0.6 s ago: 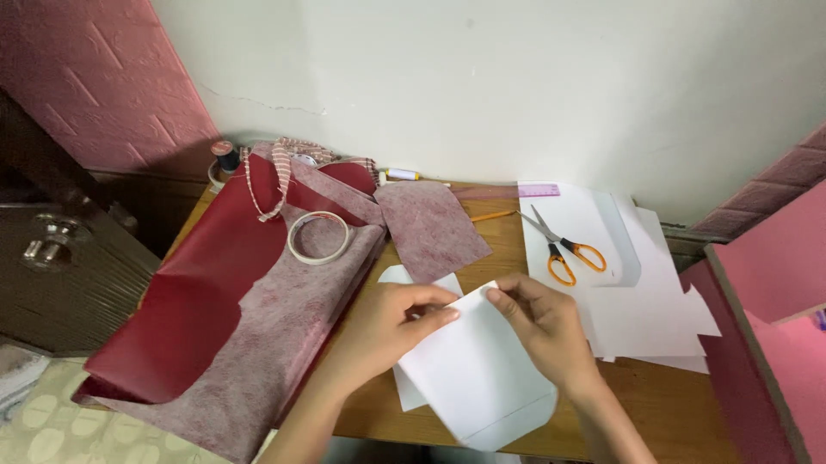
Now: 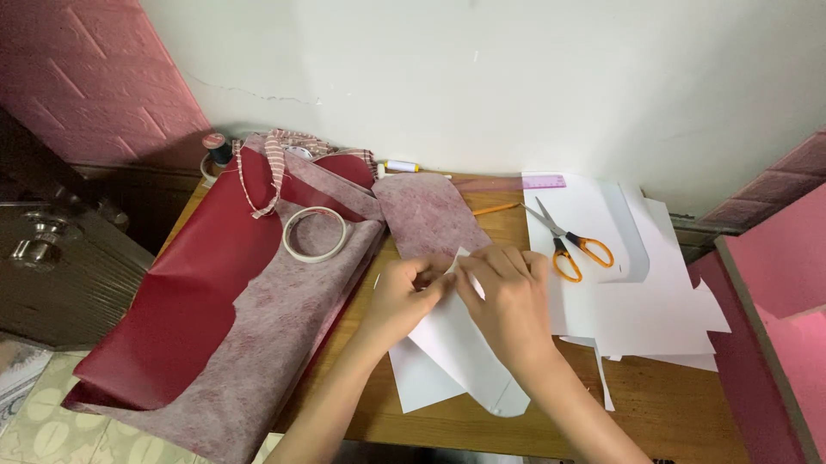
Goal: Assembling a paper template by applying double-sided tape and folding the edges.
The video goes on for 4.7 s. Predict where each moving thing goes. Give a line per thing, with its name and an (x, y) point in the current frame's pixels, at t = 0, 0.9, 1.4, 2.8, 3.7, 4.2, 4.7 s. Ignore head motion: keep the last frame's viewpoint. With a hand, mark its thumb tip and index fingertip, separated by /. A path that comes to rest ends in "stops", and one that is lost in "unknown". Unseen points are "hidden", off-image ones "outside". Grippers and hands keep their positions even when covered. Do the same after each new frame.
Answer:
white paper template with rounded flap: (465, 342) (469, 350) (459, 348) (474, 344) (473, 337) (487, 328) (470, 338)
left hand: (455, 278)/(456, 275) (441, 297)/(441, 291) (442, 296)/(443, 289) (437, 299)/(446, 274) (434, 288)/(436, 279) (443, 288)/(441, 280) (439, 283)/(438, 274)
right hand: (461, 268)/(463, 268) (450, 287)/(444, 287) (449, 284)/(446, 285) (510, 242)/(509, 253) (537, 239)/(504, 238) (485, 254)/(485, 236) (446, 273)/(447, 273)

